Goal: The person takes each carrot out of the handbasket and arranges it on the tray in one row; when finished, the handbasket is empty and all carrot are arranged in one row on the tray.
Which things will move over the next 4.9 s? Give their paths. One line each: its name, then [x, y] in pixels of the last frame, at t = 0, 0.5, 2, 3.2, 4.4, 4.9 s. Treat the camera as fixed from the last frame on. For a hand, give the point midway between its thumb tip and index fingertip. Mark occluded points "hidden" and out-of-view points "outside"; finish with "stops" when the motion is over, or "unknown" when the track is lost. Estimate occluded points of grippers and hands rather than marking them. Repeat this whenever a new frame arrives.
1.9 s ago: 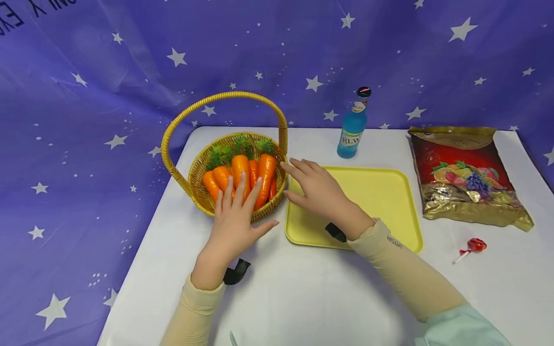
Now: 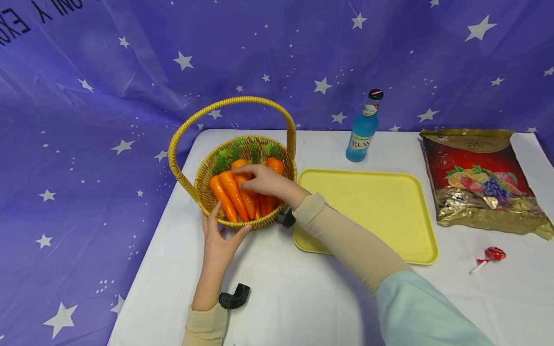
orange carrot with green top: [245, 187] [242, 186] [313, 207] [305, 209] stops
orange carrot with green top: [271, 183] [271, 183] [271, 183] [271, 183] [272, 186] [262, 189]
right hand: [233, 178] [231, 178] [307, 198] [298, 203] [257, 177] [247, 185]

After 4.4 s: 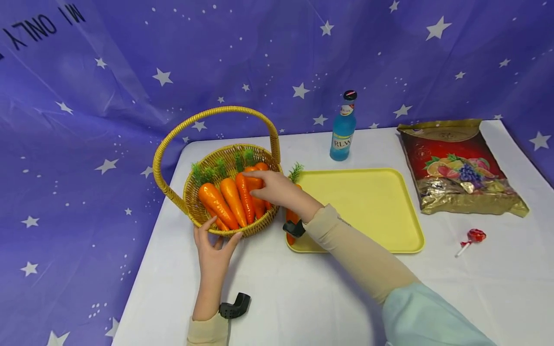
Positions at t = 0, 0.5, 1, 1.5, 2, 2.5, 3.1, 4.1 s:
orange carrot with green top: [255, 188] [246, 193] [244, 190] [243, 186] [291, 199] [313, 210] [310, 215] [308, 207]
right hand: [244, 183] [234, 192] [234, 188] [235, 181] [286, 190] [308, 202] [303, 207] [286, 188]

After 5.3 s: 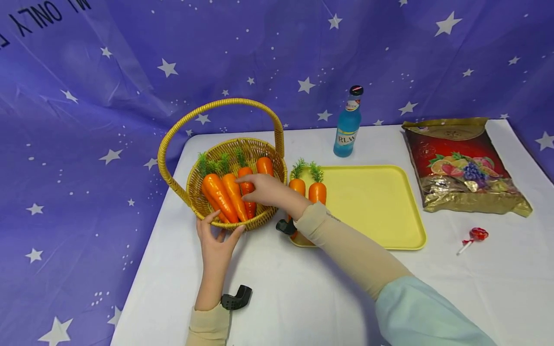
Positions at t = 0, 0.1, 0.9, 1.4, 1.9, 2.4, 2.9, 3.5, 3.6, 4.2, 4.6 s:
orange carrot with green top: [248, 190] [247, 190] [244, 188] [244, 188] [242, 183] [240, 171] [269, 191] [330, 197] [335, 201] [334, 207] [332, 208]
right hand: [236, 190] [235, 191] [233, 191] [233, 190] [232, 186] [231, 175] [262, 197] [325, 201] [331, 202] [330, 209] [327, 210]

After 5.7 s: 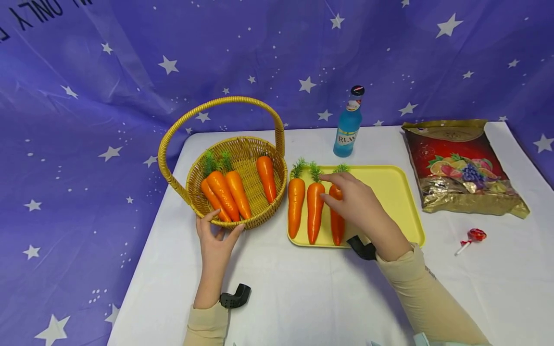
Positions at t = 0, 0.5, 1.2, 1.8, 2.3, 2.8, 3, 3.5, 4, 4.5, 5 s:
orange carrot with short stem: [267, 177] [267, 177] [263, 166] [262, 166] [252, 167] [245, 170] [245, 168] [292, 173] [360, 190] [355, 208] [349, 209]
right hand: [319, 188] [262, 179] [253, 180] [257, 185] [250, 183] [238, 178] [239, 174] [288, 179] [352, 193] [350, 210] [343, 213]

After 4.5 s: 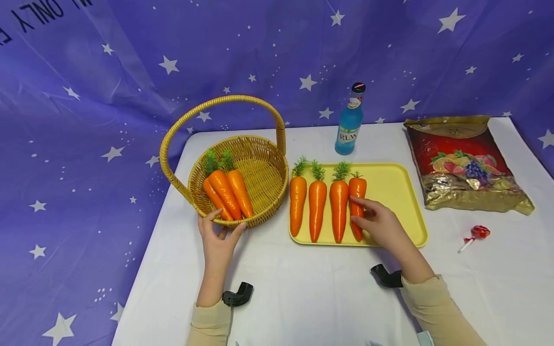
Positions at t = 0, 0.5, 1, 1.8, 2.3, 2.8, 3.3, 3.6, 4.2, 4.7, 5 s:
orange carrot with green top: [225, 193] [225, 193] [225, 193] [225, 193] [225, 193] [223, 193] [216, 194] [216, 192] [229, 170] [277, 179] [314, 185]
right hand: [351, 208] [345, 211] [344, 213] [288, 179] [233, 184] [220, 195] [210, 202] [211, 201] [226, 180] [274, 188] [312, 194]

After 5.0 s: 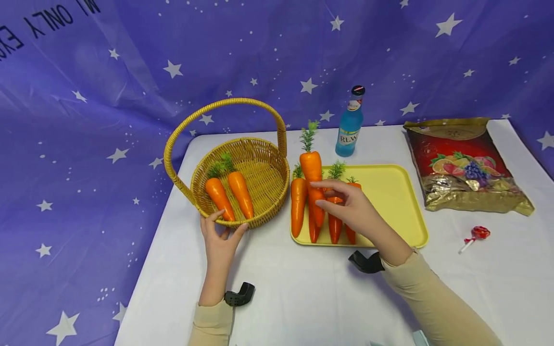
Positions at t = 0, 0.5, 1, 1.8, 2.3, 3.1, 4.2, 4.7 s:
orange carrot with green top: [314, 185] [362, 195] [370, 207] stops
right hand: [313, 194] [359, 201] [367, 210] [364, 215] [353, 195] [246, 185] [224, 201] [223, 194]

